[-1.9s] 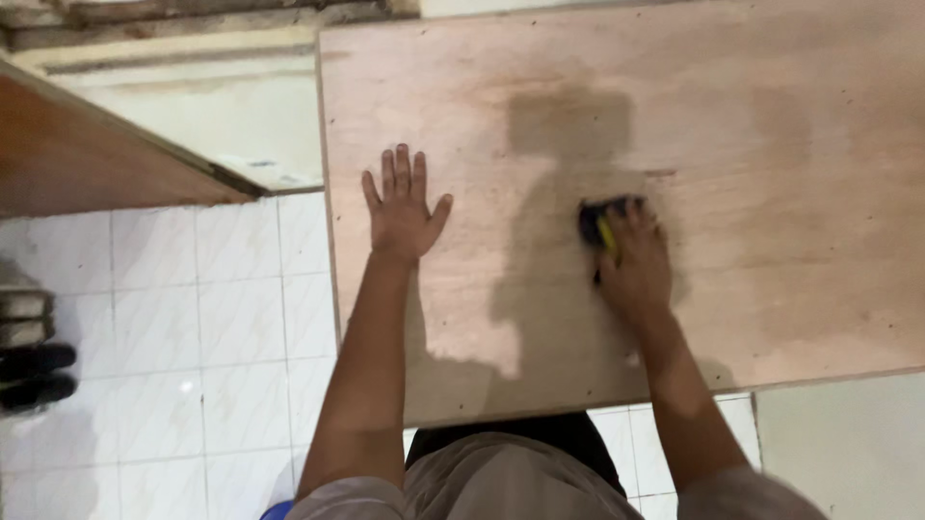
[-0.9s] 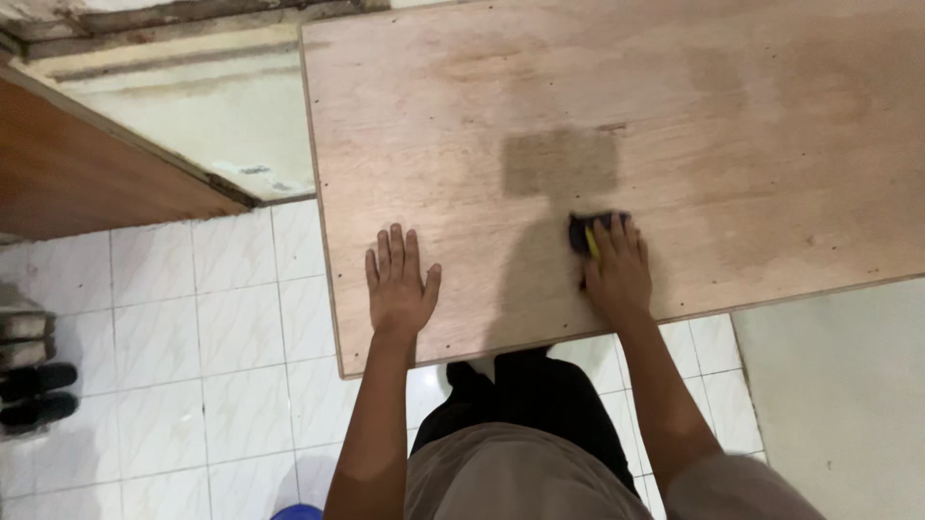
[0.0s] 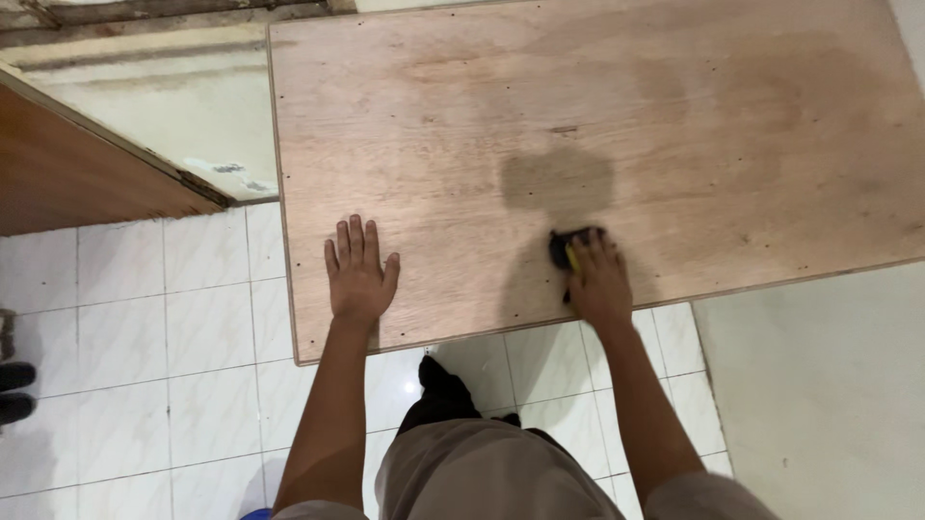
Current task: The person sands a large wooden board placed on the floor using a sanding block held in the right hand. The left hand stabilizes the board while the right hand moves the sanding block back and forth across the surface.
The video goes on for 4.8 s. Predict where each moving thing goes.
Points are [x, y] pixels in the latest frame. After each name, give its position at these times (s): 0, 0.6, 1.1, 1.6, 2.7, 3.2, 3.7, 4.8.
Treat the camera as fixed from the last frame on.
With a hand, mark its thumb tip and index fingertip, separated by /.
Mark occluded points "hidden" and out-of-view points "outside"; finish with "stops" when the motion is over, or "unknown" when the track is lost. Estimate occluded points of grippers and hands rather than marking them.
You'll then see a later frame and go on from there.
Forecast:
black and yellow sanding block: [580, 251] [438, 286] [564, 210] [449, 280] [521, 251] [448, 200] [538, 232] [558, 194]
right hand: [572, 273]/[577, 237] [443, 313]/[432, 280] [549, 228]/[561, 195] [458, 306]/[442, 273] [519, 273]/[514, 245] [444, 226]/[446, 190] [536, 256]/[532, 224] [549, 216]/[555, 181]

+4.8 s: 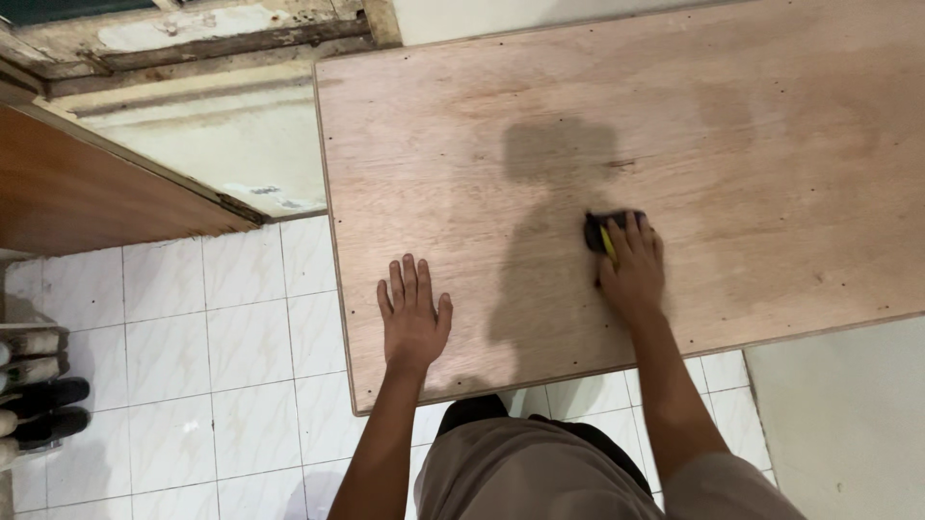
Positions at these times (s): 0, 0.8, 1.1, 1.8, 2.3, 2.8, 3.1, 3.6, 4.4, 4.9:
black and yellow sanding block: [616, 234] [595, 284] [573, 216] [588, 274] [505, 219] [571, 231] [570, 137] [535, 245] [494, 220] [623, 131]
left hand: [445, 296]/[418, 261] [447, 295]/[419, 260] [446, 295]/[419, 260] [451, 293]/[421, 261] [448, 286]/[418, 257] [472, 236]/[438, 207] [473, 230]/[444, 201] [475, 227]/[446, 199] [473, 226]/[445, 196] [479, 231]/[445, 204]
right hand: [606, 257]/[612, 219] [598, 308]/[590, 274] [560, 242]/[568, 205] [587, 298]/[584, 266] [500, 243]/[502, 208] [583, 258]/[566, 225] [559, 158]/[566, 123] [545, 268]/[527, 234] [498, 245]/[479, 219] [610, 153]/[622, 124]

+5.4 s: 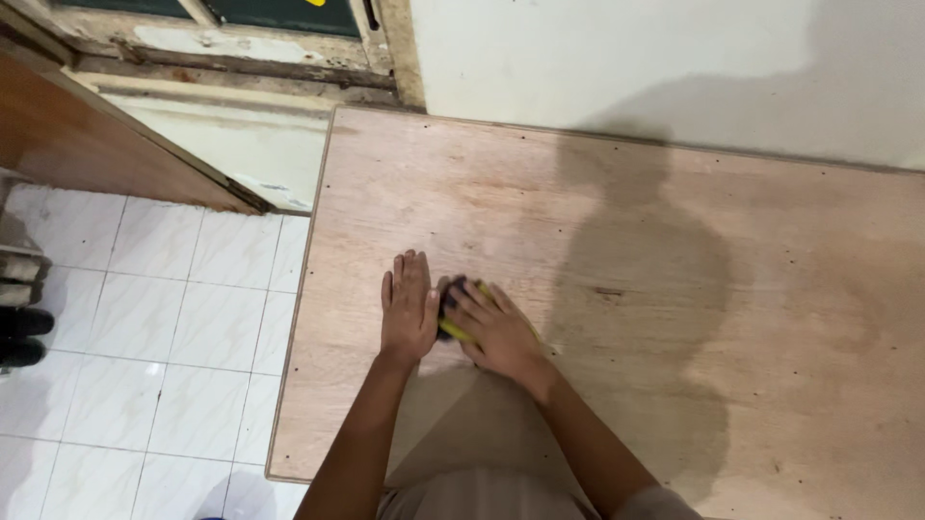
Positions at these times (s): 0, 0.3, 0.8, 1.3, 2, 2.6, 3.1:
black and yellow sanding block: [461, 309] [560, 306] [510, 224] [563, 278] [480, 276] [538, 178] [538, 281]
left hand: [436, 287]/[418, 253] [458, 276]/[434, 238] [458, 271]/[432, 238] [459, 276]/[433, 239] [451, 279]/[435, 236] [454, 276]/[432, 239] [466, 216]/[444, 182]
right hand: [463, 341]/[450, 309] [564, 333]/[557, 300] [501, 247]/[509, 218] [558, 302]/[568, 268] [480, 305]/[477, 269] [521, 195]/[536, 171] [542, 308]/[539, 275]

